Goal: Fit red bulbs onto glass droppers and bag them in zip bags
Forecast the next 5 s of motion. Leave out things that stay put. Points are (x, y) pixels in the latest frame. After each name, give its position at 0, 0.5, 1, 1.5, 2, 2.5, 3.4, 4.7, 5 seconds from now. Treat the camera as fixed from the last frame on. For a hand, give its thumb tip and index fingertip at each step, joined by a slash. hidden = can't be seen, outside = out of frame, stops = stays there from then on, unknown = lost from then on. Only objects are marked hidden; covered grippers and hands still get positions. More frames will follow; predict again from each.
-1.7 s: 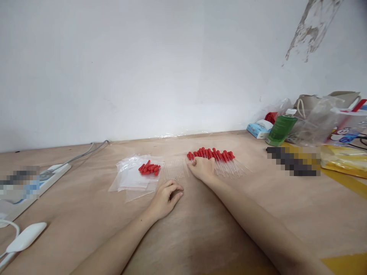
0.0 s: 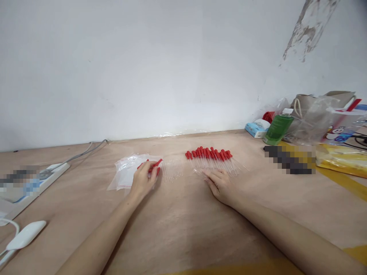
red rubber bulb: (158, 163) (181, 187) (181, 185) (182, 195) (182, 197) (198, 163) hidden hidden hidden
glass dropper tube: (200, 173) (197, 180) (193, 187) (194, 192) (193, 196) (205, 173) hidden hidden hidden
red rubber bulb: hidden hidden hidden hidden hidden hidden hidden (156, 166) (181, 186)
glass dropper tube: hidden hidden hidden hidden hidden hidden hidden (202, 172) (195, 183)
left hand: (157, 169)/(160, 165) (183, 190)/(181, 186) (183, 188)/(186, 187) (187, 195)/(190, 198) (188, 198)/(189, 200) (183, 193)/(187, 186) (184, 195)/(191, 191) (157, 170)/(158, 165) (183, 188)/(186, 187)
right hand: (208, 179)/(202, 175) (204, 185)/(202, 185) (200, 190)/(198, 191) (202, 190)/(196, 190) (199, 194)/(200, 199) (206, 175)/(206, 180) (185, 162)/(188, 166) (206, 177)/(201, 173) (201, 186)/(196, 185)

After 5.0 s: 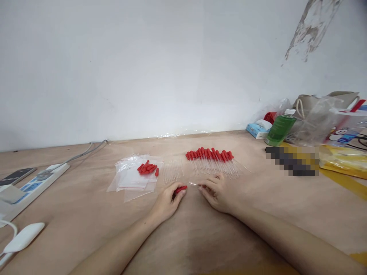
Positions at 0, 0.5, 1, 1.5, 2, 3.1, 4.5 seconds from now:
red rubber bulb: (182, 188) (181, 189) (182, 198) (182, 198) (199, 156) hidden hidden
glass dropper tube: (196, 185) (193, 189) (193, 194) (191, 197) (206, 164) hidden hidden
red rubber bulb: (157, 173) (157, 173) (157, 173) (157, 173) (157, 173) (155, 170) (179, 190)
glass dropper tube: hidden hidden hidden hidden hidden (181, 169) (191, 189)
left hand: (184, 190)/(187, 188) (185, 191)/(187, 189) (187, 198)/(190, 200) (187, 198)/(189, 198) (181, 193)/(184, 181) (159, 172)/(158, 172) (183, 191)/(185, 191)
right hand: (202, 188)/(198, 187) (200, 192)/(195, 191) (200, 194)/(195, 194) (195, 194)/(194, 199) (204, 166)/(207, 171) (183, 166)/(184, 169) (200, 191)/(194, 191)

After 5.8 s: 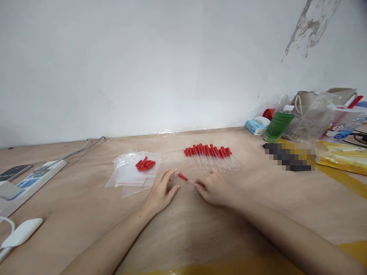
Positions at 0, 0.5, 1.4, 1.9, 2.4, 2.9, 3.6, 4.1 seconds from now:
red rubber bulb: (183, 176) (195, 151) hidden hidden hidden hidden hidden hidden
glass dropper tube: (192, 183) (198, 158) hidden hidden hidden hidden hidden hidden
red rubber bulb: hidden hidden (141, 160) (140, 158) (179, 180) (178, 183) (182, 194) (181, 195)
glass dropper tube: hidden hidden (175, 167) (180, 157) (194, 176) (191, 182) (193, 191) (190, 191)
left hand: (178, 186)/(179, 173) (181, 191)/(187, 188) (144, 161)/(144, 159) (144, 160)/(143, 159) (184, 186)/(179, 182) (184, 186)/(185, 182) (187, 194)/(189, 194) (186, 192)/(188, 193)
right hand: (197, 183)/(198, 188) (195, 155)/(197, 161) (176, 162)/(180, 166) (181, 157)/(183, 161) (201, 181)/(195, 178) (198, 187)/(192, 184) (201, 189)/(196, 192) (195, 190)/(195, 195)

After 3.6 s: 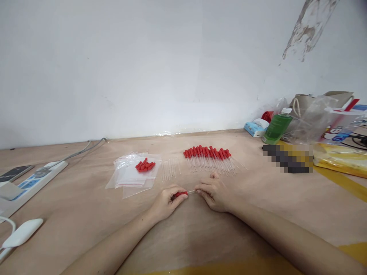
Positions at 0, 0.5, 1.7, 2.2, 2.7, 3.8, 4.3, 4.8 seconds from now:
red rubber bulb: (181, 194) (180, 194) (180, 156) stops
glass dropper tube: (193, 192) (189, 192) (183, 165) hidden hidden hidden hidden hidden
red rubber bulb: hidden hidden hidden hidden (145, 160) (178, 181) (176, 185) (178, 192)
glass dropper tube: hidden hidden hidden (175, 168) (188, 171) (189, 180) (188, 186) (189, 191)
left hand: (186, 195)/(188, 195) (186, 193)/(188, 194) (180, 189)/(183, 190) (181, 190)/(184, 190) (149, 164)/(150, 164) (179, 185)/(178, 183) (179, 186)/(181, 187) (183, 192)/(185, 195)
right hand: (200, 190)/(195, 193) (194, 191)/(194, 196) (182, 160)/(187, 165) (178, 164)/(179, 166) (194, 175)/(195, 177) (197, 183)/(194, 183) (195, 189)/(192, 190) (196, 189)/(193, 192)

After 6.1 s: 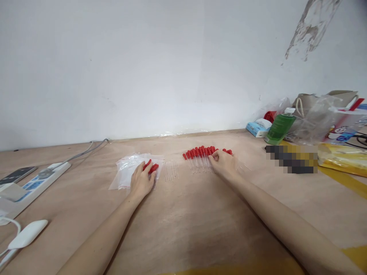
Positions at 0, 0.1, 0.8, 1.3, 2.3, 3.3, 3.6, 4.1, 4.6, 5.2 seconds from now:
red rubber bulb: hidden hidden (148, 165) (152, 162) (178, 184) (179, 193) (180, 192) (185, 156) (185, 156) hidden
glass dropper tube: hidden hidden (177, 170) (194, 163) (190, 184) (189, 192) (189, 192) (190, 163) (188, 164) hidden
left hand: (154, 171)/(152, 164) (154, 172)/(154, 166) (152, 163)/(150, 163) (153, 162)/(151, 164) (181, 186)/(183, 184) (185, 194)/(186, 197) (185, 193)/(188, 195) (155, 169)/(153, 166) (155, 169)/(155, 167) (147, 168)/(146, 170)
right hand: (210, 156)/(212, 159) (197, 161)/(197, 165) (177, 166)/(180, 169) (197, 165)/(199, 170) (197, 188)/(192, 188) (195, 190)/(192, 194) (194, 192)/(190, 195) (191, 161)/(194, 168) (186, 162)/(189, 166) (181, 166)/(184, 171)

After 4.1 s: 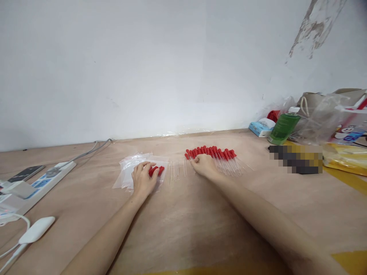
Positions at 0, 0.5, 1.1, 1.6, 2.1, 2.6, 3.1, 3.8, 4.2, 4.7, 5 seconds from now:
red rubber bulb: hidden hidden (150, 166) (179, 172) (184, 181) (185, 189) (186, 195) (204, 160) (186, 155) (181, 158) (181, 158)
glass dropper tube: hidden hidden (182, 168) (200, 170) (195, 181) (196, 187) (196, 192) (211, 172) (189, 163) (184, 164) (184, 164)
left hand: (158, 168)/(156, 165) (158, 168)/(158, 166) (150, 168)/(149, 169) (177, 175)/(179, 169) (186, 184)/(188, 181) (189, 190)/(192, 191) (191, 195)/(193, 197) (189, 191)/(191, 189) (188, 191)/(192, 191) (171, 173)/(170, 177) (157, 168)/(156, 169)
right hand: (194, 161)/(196, 168) (189, 161)/(192, 165) (183, 166)/(186, 171) (205, 173)/(199, 172) (204, 183)/(200, 183) (204, 185)/(197, 186) (204, 191)/(200, 194) (210, 172)/(212, 178) (187, 162)/(189, 166) (183, 165)/(187, 168) (182, 168)/(185, 170)

